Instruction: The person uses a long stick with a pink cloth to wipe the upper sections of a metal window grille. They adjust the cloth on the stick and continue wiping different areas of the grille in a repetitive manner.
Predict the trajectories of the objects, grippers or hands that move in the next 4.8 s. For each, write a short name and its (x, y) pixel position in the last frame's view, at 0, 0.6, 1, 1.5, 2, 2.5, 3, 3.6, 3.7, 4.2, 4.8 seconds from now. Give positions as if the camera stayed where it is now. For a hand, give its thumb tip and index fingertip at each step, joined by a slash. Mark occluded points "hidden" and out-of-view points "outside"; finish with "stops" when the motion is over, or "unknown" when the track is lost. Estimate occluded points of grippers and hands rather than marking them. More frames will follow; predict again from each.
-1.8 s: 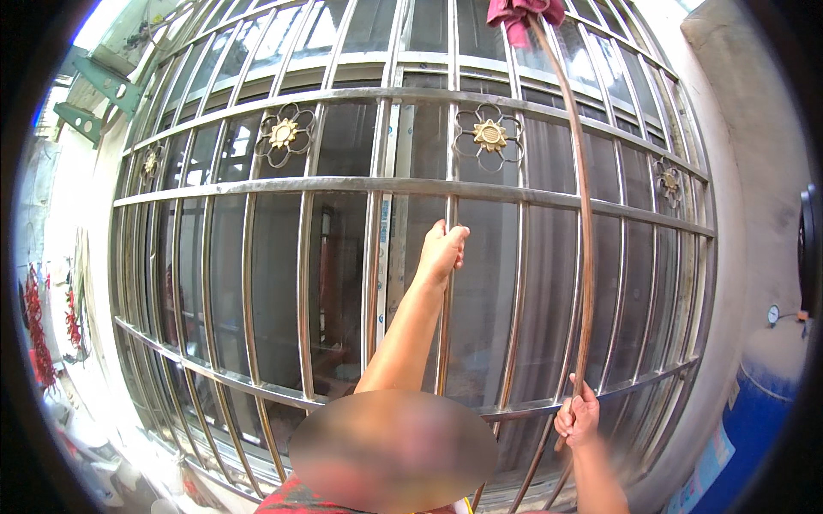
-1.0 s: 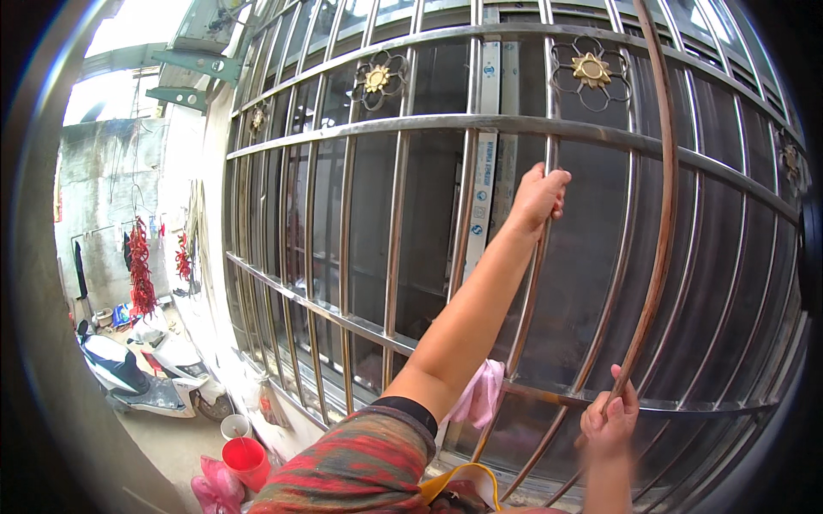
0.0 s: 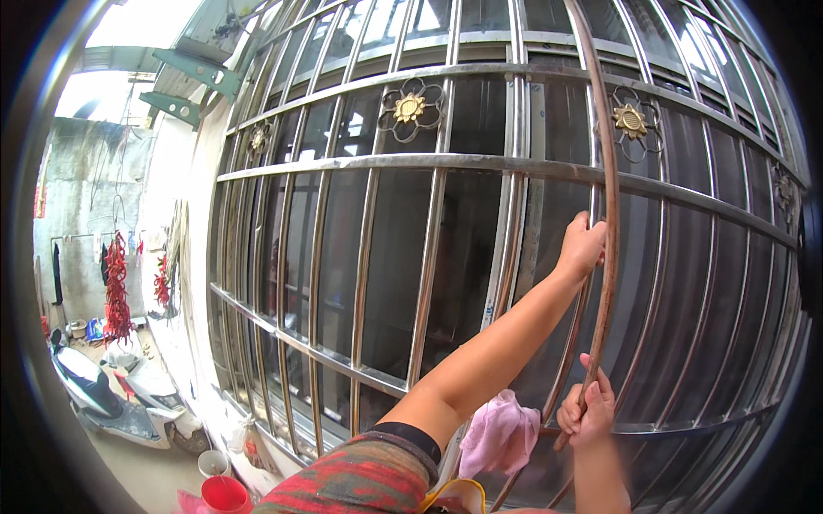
long wooden stick with dark pink cloth tip: (611, 173) (565, 172) (522, 174) (522, 178) (518, 162) (510, 143) (492, 112) (497, 14) (501, 10) (503, 9) (531, 105)
left hand: (607, 224)/(603, 225) (554, 251)/(557, 232) (531, 279)/(526, 251) (528, 267)/(526, 239) (527, 207)/(532, 192) (524, 200)/(513, 174) (444, 188)/(426, 178) (462, 213)/(461, 216) (463, 215)/(463, 216) (465, 215)/(464, 215) (475, 216)/(475, 215)
right hand: (599, 384)/(583, 356) (563, 372)/(543, 348) (534, 371)/(506, 353) (526, 363)/(518, 339) (496, 363)/(534, 309) (496, 372)/(530, 321) (502, 270)/(526, 230) (533, 66)/(538, 55) (529, 46)/(532, 38) (533, 37)/(529, 29) (597, 310)/(616, 260)

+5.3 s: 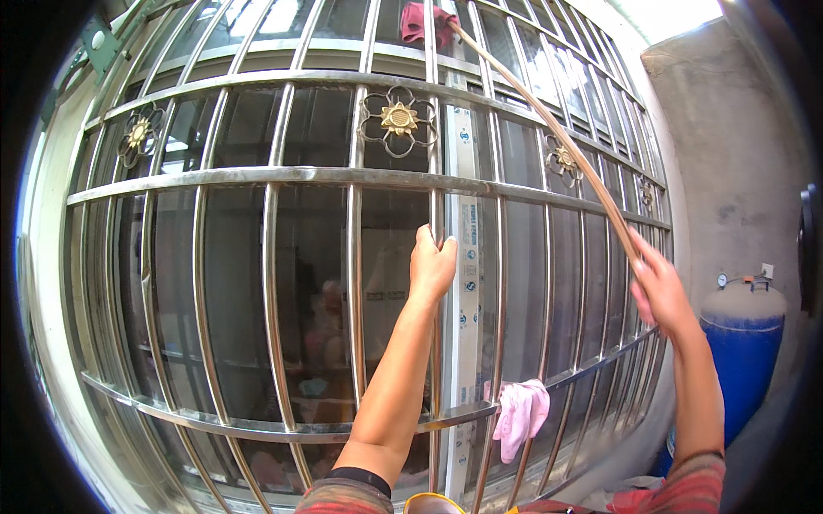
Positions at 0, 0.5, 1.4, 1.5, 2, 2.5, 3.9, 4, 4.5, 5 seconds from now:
long wooden stick with dark pink cloth tip: (556, 128) (493, 56) (513, 76) (525, 85) (492, 68) (490, 69) (519, 111) (515, 129) (514, 175) (494, 177)
left hand: (450, 238)/(438, 231) (446, 240)/(437, 233) (437, 242)/(427, 236) stops
right hand: (635, 261)/(629, 231) (524, 124)/(519, 104) (609, 169)/(598, 147) (628, 181)/(618, 158) (573, 142)/(565, 122) (554, 135)/(548, 117) (569, 206)/(566, 191) (566, 236)/(559, 228) (534, 336)/(524, 337) (514, 380)/(505, 375)

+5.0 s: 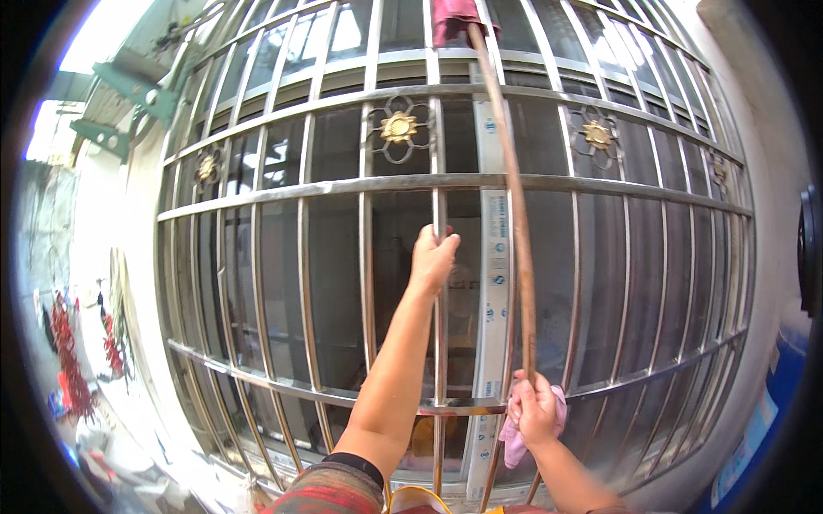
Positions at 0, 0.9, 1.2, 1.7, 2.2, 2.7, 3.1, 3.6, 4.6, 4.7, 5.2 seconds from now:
long wooden stick with dark pink cloth tip: (512, 167) (442, 157) (423, 174) (378, 197) (346, 200) (326, 83) (326, 70) (347, 57) (309, 111) (298, 137) (306, 102)
left hand: (456, 236)/(450, 232) (451, 239)/(437, 229) (457, 318)/(438, 287) (408, 339)/(392, 304) (348, 301)/(345, 273) (327, 112)/(331, 118) (321, 88)/(325, 95) (343, 69)/(343, 80) (286, 172)/(286, 170) (266, 227)/(265, 216) (253, 177)/(254, 170)
right hand: (524, 383)/(518, 376) (479, 363)/(473, 353) (453, 355)/(447, 343) (407, 408)/(413, 370) (379, 430)/(371, 385) (421, 293)/(420, 286) (421, 300)/(422, 293) (414, 309)/(423, 293) stops

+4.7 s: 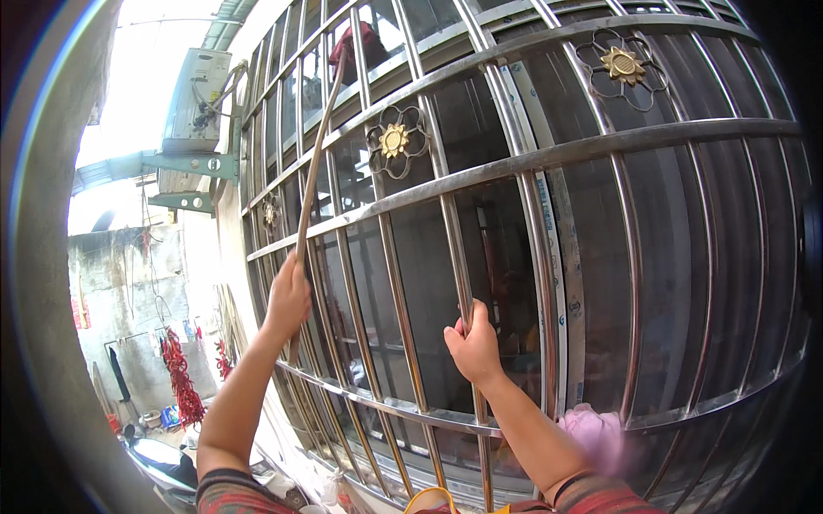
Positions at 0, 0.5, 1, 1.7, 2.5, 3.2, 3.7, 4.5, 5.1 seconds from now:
long wooden stick with dark pink cloth tip: (311, 180) (303, 150) (345, 100) (288, 207) (328, 145) (307, 217) (304, 263) (287, 268) (279, 205)
left hand: (300, 265)/(303, 254) (276, 229)/(282, 219) (341, 133)/(344, 141) (270, 320)/(275, 301) (330, 197)/(337, 202) (312, 358)/(315, 334) (315, 445)/(314, 420) (287, 401)/(293, 381) (283, 262)/(293, 261)
right hand: (449, 329)/(465, 304) (452, 325)/(467, 302) (456, 329)/(469, 305) (459, 326)/(470, 304) (457, 326)/(470, 301) (455, 324)/(465, 300) (456, 324)/(464, 303) (460, 322)/(470, 301) (465, 321)/(476, 301)

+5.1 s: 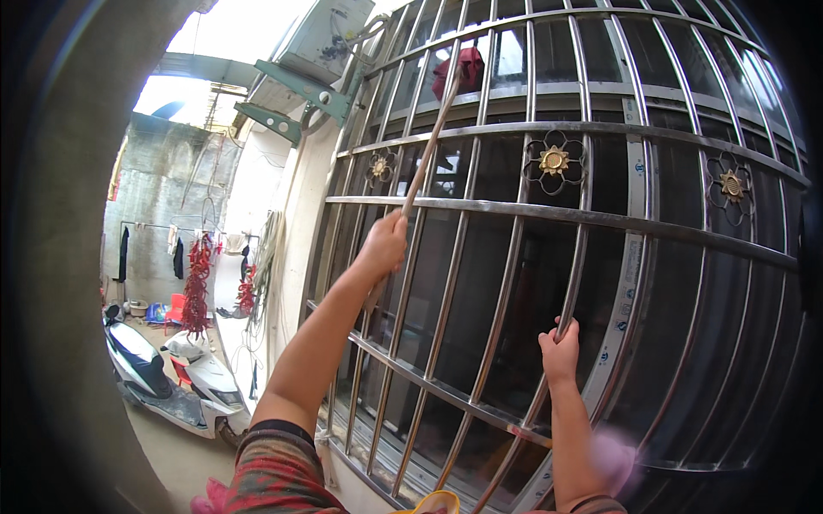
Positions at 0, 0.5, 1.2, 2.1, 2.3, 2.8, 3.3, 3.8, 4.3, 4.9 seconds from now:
long wooden stick with dark pink cloth tip: (423, 164) (451, 89) (462, 107) (442, 174) (446, 188) (430, 195) (396, 210) (358, 214) (350, 214) (358, 235)
left hand: (406, 218)/(412, 221) (455, 122)/(457, 131) (449, 142)/(448, 149) (432, 233)/(435, 244) (419, 276)/(428, 277) (402, 286)/(412, 270) (343, 373)/(355, 351) (285, 445)/(306, 426) (291, 451)/(313, 433) (306, 418)/(319, 400)

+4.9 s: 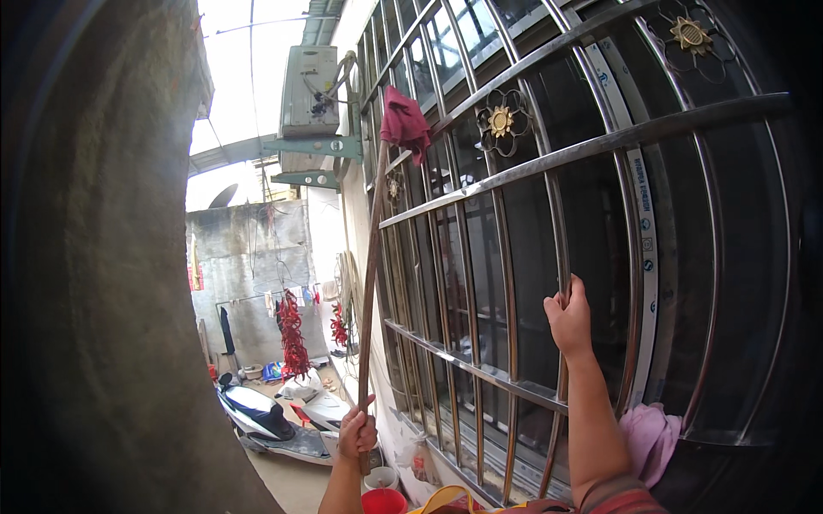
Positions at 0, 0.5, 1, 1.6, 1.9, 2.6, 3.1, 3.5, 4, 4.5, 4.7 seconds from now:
long wooden stick with dark pink cloth tip: (373, 257) (385, 244) (387, 217) (395, 150) (399, 125) (402, 129) (402, 158) (402, 153) (401, 155) (400, 148) (400, 130)
left hand: (361, 413)/(372, 398) (367, 369)/(378, 356) (381, 298)/(388, 291) (405, 182)/(408, 186) (414, 145)/(418, 152) (412, 144)/(418, 150) (427, 165)/(432, 173) (425, 173)/(434, 182) (430, 184)/(433, 187) (419, 173)/(421, 171) (415, 147)/(417, 148)
right hand: (549, 299)/(561, 276) (553, 298)/(567, 274) (557, 296)/(570, 276) (561, 297)/(576, 277) (563, 299)/(577, 279) (456, 291)/(461, 268) (418, 198)/(423, 206) (426, 182)/(423, 189) (435, 199)/(437, 187) (498, 207)/(494, 181) (501, 229)/(520, 192)

